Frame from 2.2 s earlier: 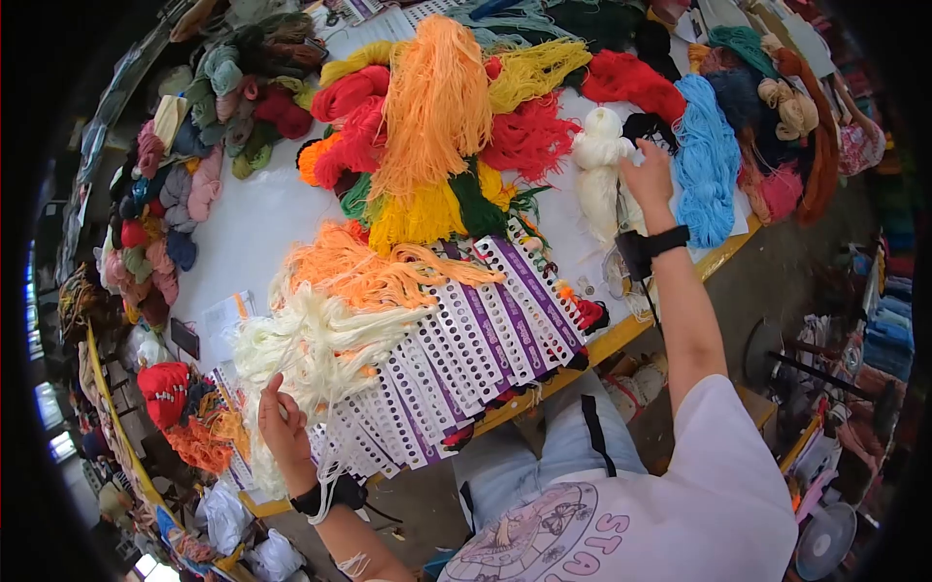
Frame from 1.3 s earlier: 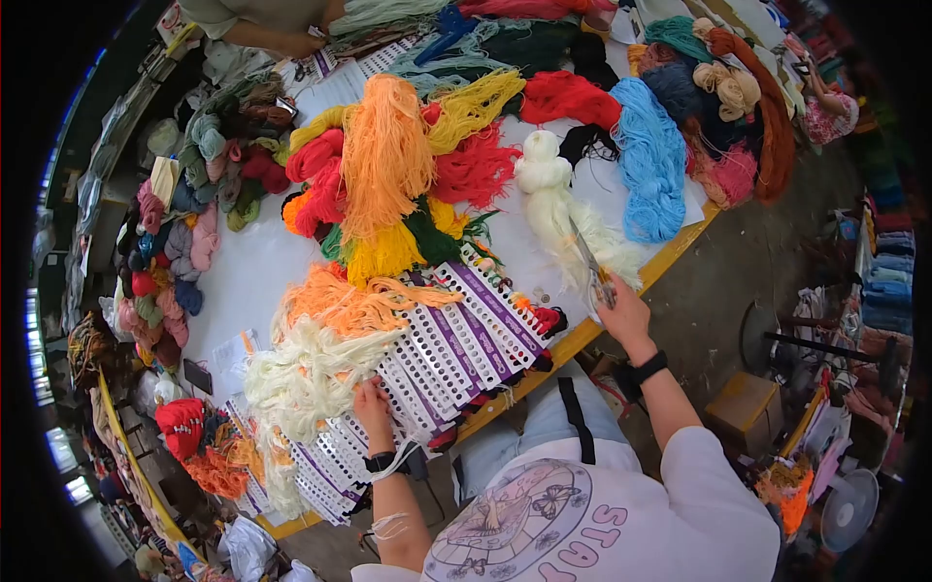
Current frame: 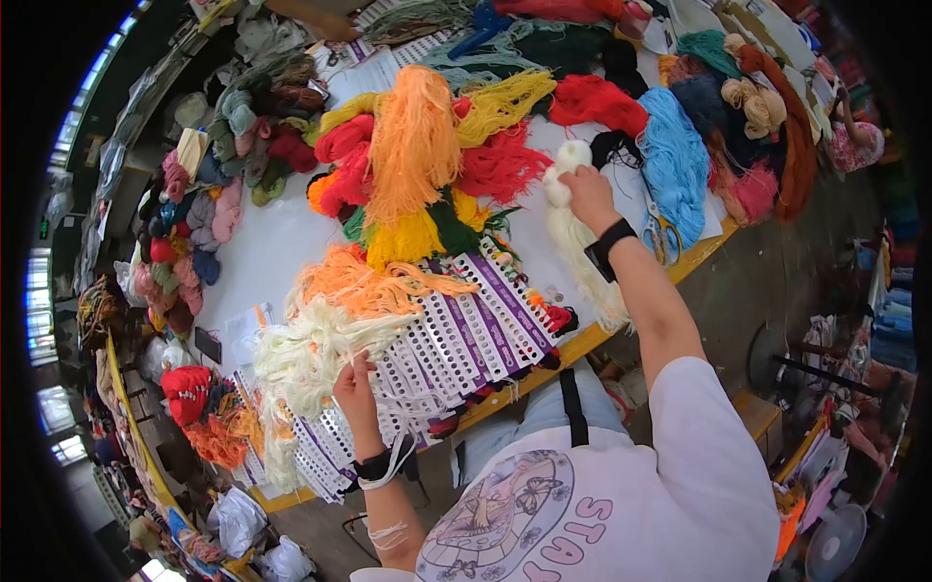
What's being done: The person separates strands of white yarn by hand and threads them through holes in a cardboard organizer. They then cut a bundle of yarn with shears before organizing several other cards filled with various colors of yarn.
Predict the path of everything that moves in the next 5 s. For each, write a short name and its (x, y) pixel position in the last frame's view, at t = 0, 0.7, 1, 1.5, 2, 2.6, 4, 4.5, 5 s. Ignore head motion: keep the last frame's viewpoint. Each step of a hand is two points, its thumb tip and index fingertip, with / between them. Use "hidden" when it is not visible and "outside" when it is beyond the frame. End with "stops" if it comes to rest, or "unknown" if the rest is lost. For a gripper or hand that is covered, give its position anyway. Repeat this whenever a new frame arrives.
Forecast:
large white yarn skein: (575, 215) (408, 382) (384, 385) (403, 407) (345, 369) (179, 492) (213, 396) (177, 486) (320, 402)
left hand: (360, 361)/(366, 357) (379, 400)/(360, 372) (325, 402)/(323, 390) (328, 442)/(337, 407) (214, 429)/(214, 427) (127, 549)/(107, 481) (135, 406)/(139, 368) (170, 548)/(160, 466) (294, 415)/(316, 411)
right hand: (577, 192)/(565, 181) (408, 385)/(351, 376) (382, 383)/(359, 378) (347, 383)/(330, 358) (215, 392)/(198, 340) unknown

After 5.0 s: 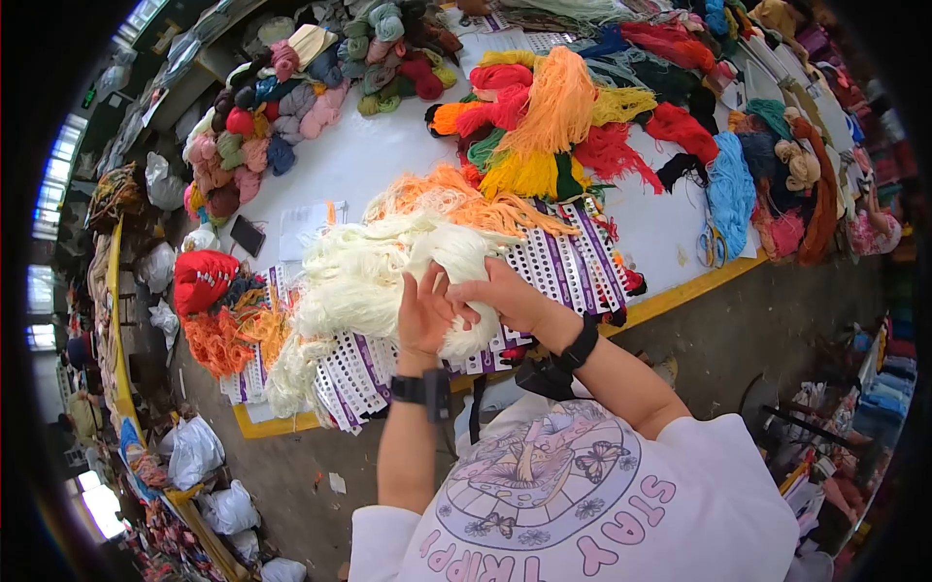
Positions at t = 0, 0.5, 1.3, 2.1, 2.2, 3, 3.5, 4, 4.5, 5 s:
large white yarn skein: (430, 276) (459, 258) (493, 260) (411, 291) (411, 290) (411, 272) stops
light orange yarn skein: (555, 102) (555, 102) (555, 102) (569, 82) (567, 80) (576, 95) stops
coral red yarn skein: (497, 96) (497, 96) (497, 96) (497, 96) (497, 96) (518, 102) (507, 90) (514, 79) stops
left hand: (403, 276)/(440, 273) (456, 258)/(473, 229) (523, 250)/(543, 249) (411, 285)/(428, 277) (416, 275)/(431, 269) (423, 275)/(442, 269) (422, 276)/(443, 269) (420, 279)/(444, 271) (422, 276)/(444, 267) (430, 265)/(448, 260)
right hand: (456, 292)/(446, 284) (524, 309)/(509, 269) (630, 254)/(637, 237) (525, 118)/(526, 68) (522, 120)/(531, 74) (545, 113)/(548, 97) (530, 94)/(535, 75) (537, 74)/(547, 85) (542, 96)/(540, 79) (534, 125)/(531, 103)

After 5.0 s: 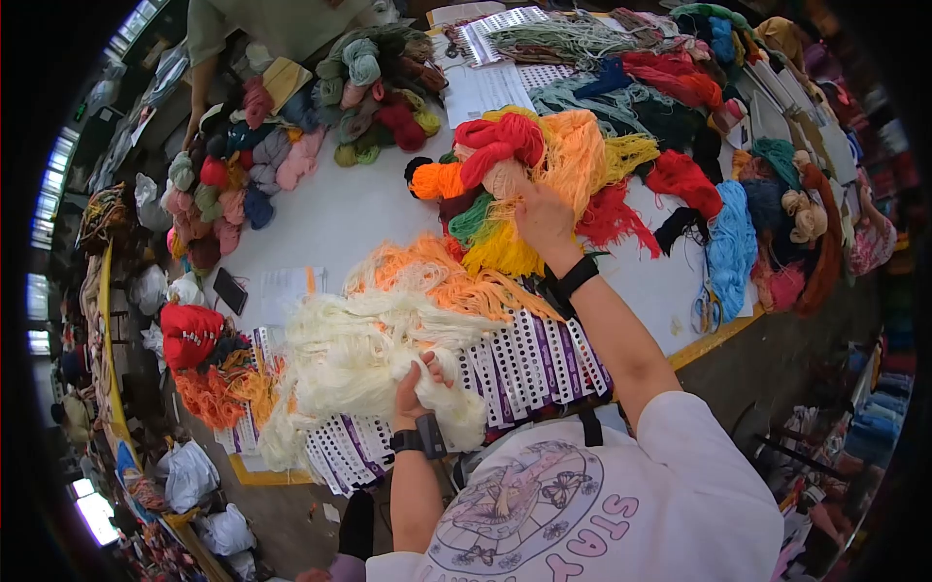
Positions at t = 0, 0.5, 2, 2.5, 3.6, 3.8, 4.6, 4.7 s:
large white yarn skein: (393, 375) (400, 396) (397, 389) (400, 385) (391, 384) (396, 375) (427, 407) (425, 416)
light orange yarn skein: (571, 163) (571, 163) (571, 163) (571, 163) (481, 161) (481, 167) (491, 216) (491, 216)
coral red yarn skein: (498, 145) (498, 145) (495, 141) (492, 147) (427, 187) (421, 209) (421, 241) (421, 241)
left hand: (411, 362)/(429, 354) (444, 377)/(466, 354) (424, 429)/(441, 414) (431, 411)/(448, 397) (416, 412)/(432, 400) (416, 405)/(430, 392) (472, 384)/(498, 354) (473, 395)/(496, 361)
right hand: (523, 205)/(519, 178) (489, 370)/(483, 351) (514, 161)/(538, 117) (533, 139)/(537, 134) (438, 178)/(437, 166) (442, 198)/(435, 168) (511, 382)/(503, 379) (505, 389)/(498, 385)

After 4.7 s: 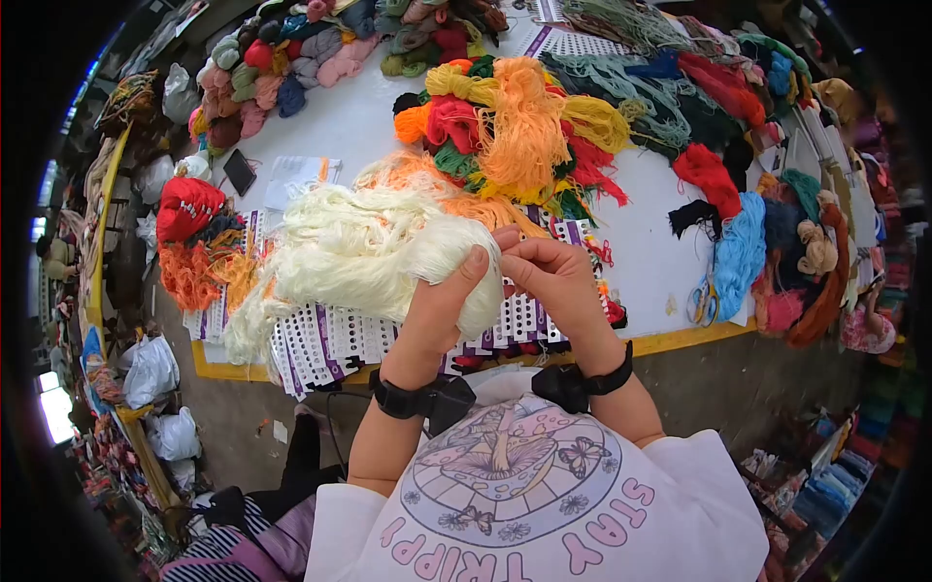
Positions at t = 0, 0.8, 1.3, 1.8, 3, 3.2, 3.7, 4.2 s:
large white yarn skein: (415, 265) (400, 280) (411, 287) stops
left hand: (477, 243)/(505, 230) (458, 255)/(485, 237) (466, 263)/(508, 253) (481, 277)/(487, 251) (463, 269)/(494, 255) (473, 272)/(497, 251) (485, 277)/(485, 253) (484, 280)/(489, 270)
right hand: (508, 259)/(500, 258) (503, 275)/(499, 269) (502, 287)/(496, 280) (510, 289)/(499, 286) (504, 283)/(500, 277) (498, 290)/(496, 287) (515, 283)/(513, 288) (518, 287)/(508, 289)

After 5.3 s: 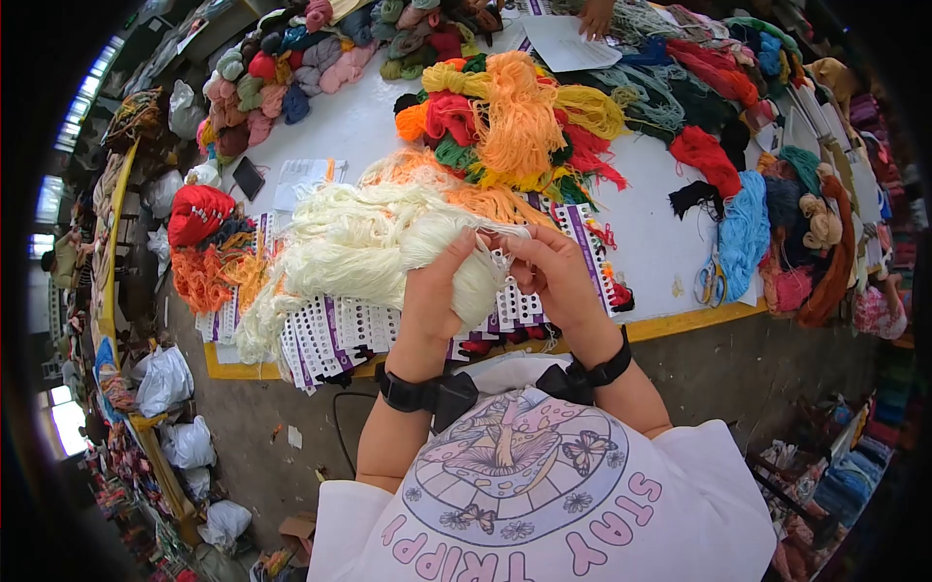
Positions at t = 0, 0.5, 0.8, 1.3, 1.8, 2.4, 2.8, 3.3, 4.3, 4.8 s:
large white yarn skein: (412, 256) (414, 251) (410, 250) (412, 249) (413, 251) (411, 258) (411, 256) (410, 244) (373, 264) (326, 263)
thin bunch of white yarn strands: hidden hidden hidden hidden hidden hidden hidden hidden (529, 196) (660, 217)
left hand: (469, 234)/(476, 232) (475, 230)/(479, 223) (469, 230)/(471, 217) (471, 229)/(472, 213) (471, 233)/(475, 226) (469, 238)/(482, 228) (479, 243)/(479, 224) (474, 231)/(470, 209) (278, 276)/(302, 215) (184, 252)/(194, 230)
right hand: (510, 247)/(501, 247) (500, 248)/(498, 249) (510, 240)/(507, 249) (497, 248)/(499, 250) (498, 245)/(497, 249) (492, 253)/(485, 247) (503, 244)/(491, 238) (498, 237)/(492, 236) (597, 195)/(583, 201) (768, 236)/(770, 241)

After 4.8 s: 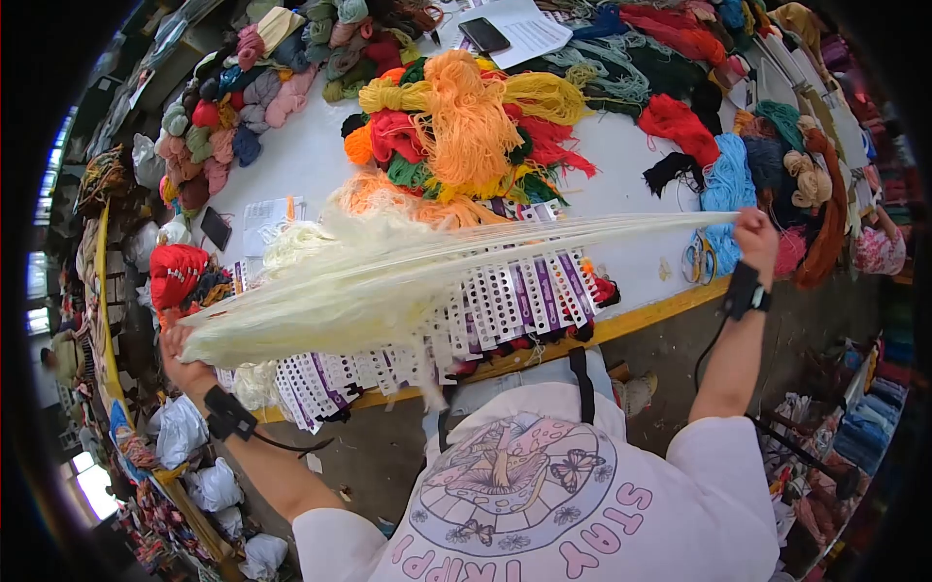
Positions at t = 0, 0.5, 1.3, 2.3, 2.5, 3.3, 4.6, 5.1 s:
large white yarn skein: (299, 313) (385, 263) (418, 256) (408, 259) (411, 251) (399, 257) (396, 237) (406, 236)
thin bunch of white yarn strands: (626, 227) (595, 196) (559, 210) (561, 217) (561, 216) (562, 221) (484, 225) (490, 230)
left hand: (163, 333)/(168, 310) (454, 245)/(458, 253) (504, 242)/(504, 242) (490, 238)/(480, 233) (492, 233)/(492, 235) (477, 247)/(466, 239) (433, 218)/(437, 208) (472, 245)/(470, 228)
right hand: (755, 209)/(758, 214) (541, 217)/(538, 218) (516, 231)/(500, 241) (508, 230)/(507, 228) (506, 234)/(506, 231) (510, 231)/(508, 231) (509, 218)/(504, 215) (496, 230)/(499, 230)

